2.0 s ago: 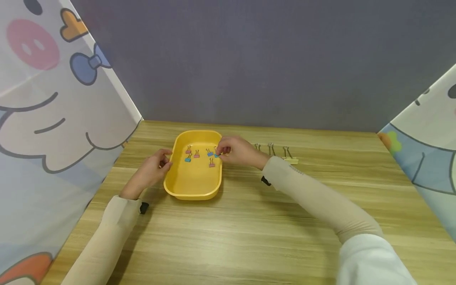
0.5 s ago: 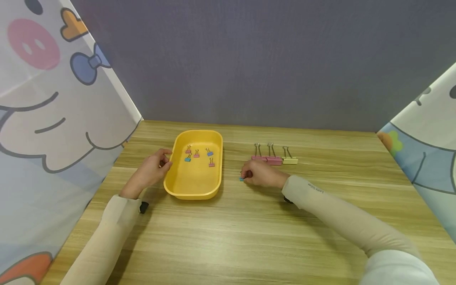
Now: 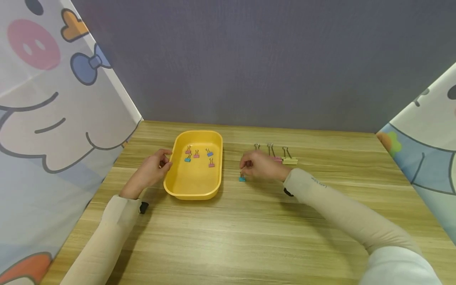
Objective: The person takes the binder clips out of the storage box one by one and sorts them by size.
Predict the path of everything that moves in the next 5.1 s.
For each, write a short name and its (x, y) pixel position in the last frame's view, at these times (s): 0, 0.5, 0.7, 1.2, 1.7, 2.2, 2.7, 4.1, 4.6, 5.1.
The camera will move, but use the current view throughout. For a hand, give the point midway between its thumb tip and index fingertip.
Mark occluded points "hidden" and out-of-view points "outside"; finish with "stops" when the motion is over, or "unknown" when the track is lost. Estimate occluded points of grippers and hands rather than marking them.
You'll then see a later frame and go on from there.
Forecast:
small pink binder clip: (212, 165) (212, 165) (212, 165) (212, 165) hidden hidden hidden (203, 163) (213, 157) (233, 165)
right hand: (241, 172) (233, 164) (228, 161) (217, 159) (205, 165) (206, 165) (208, 166) (201, 166) (211, 161) (231, 168)

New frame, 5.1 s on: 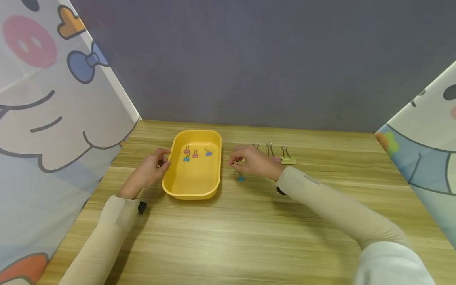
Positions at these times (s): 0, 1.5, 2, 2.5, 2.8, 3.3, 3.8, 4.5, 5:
small pink binder clip: (232, 165) (248, 178) stops
right hand: (230, 168) (249, 184) (251, 177) (241, 168) (233, 165) (220, 161) (203, 157) (189, 156) (187, 156)

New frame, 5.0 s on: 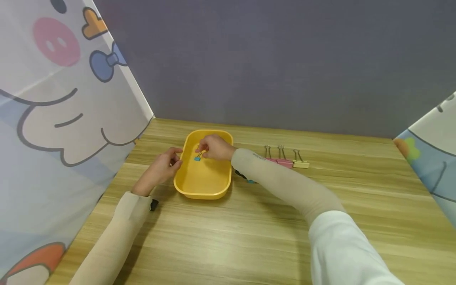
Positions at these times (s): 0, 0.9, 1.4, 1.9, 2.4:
small pink binder clip: (206, 155) (204, 155) (205, 155) (206, 156) (220, 151)
right hand: (199, 155) (201, 157) (203, 158) (203, 158) (216, 154)

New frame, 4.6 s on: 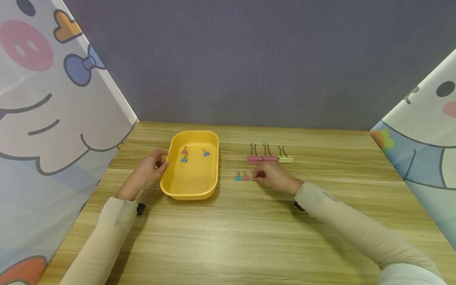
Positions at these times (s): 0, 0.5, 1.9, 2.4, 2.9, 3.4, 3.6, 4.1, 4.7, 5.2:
right hand: (255, 182) (255, 182) (225, 166) (209, 161) (195, 157) (183, 159) (181, 161) (179, 166) stops

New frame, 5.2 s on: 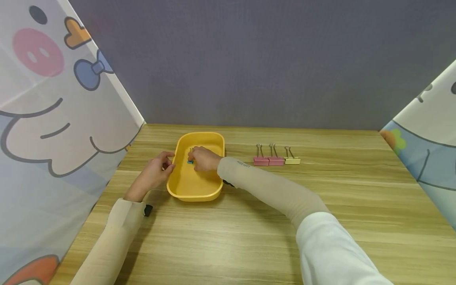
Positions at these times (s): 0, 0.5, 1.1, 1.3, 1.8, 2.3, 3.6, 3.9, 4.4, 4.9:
small teal binder clip: (190, 162) (193, 168) (193, 168) (194, 164) (210, 155) (231, 153) (271, 180) stops
right hand: (188, 166) (190, 172) (191, 170) (192, 166) (208, 158) (231, 157) (273, 184) (273, 184) (263, 173) (241, 161)

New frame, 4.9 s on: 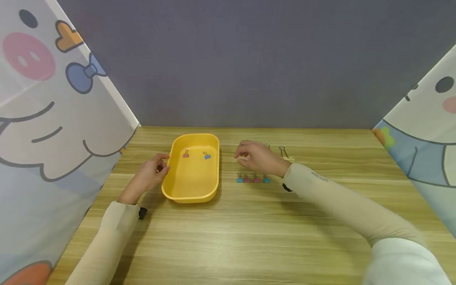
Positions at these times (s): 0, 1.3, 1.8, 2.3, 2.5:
right hand: (236, 162) (202, 156) (206, 154) (204, 157) (203, 159)

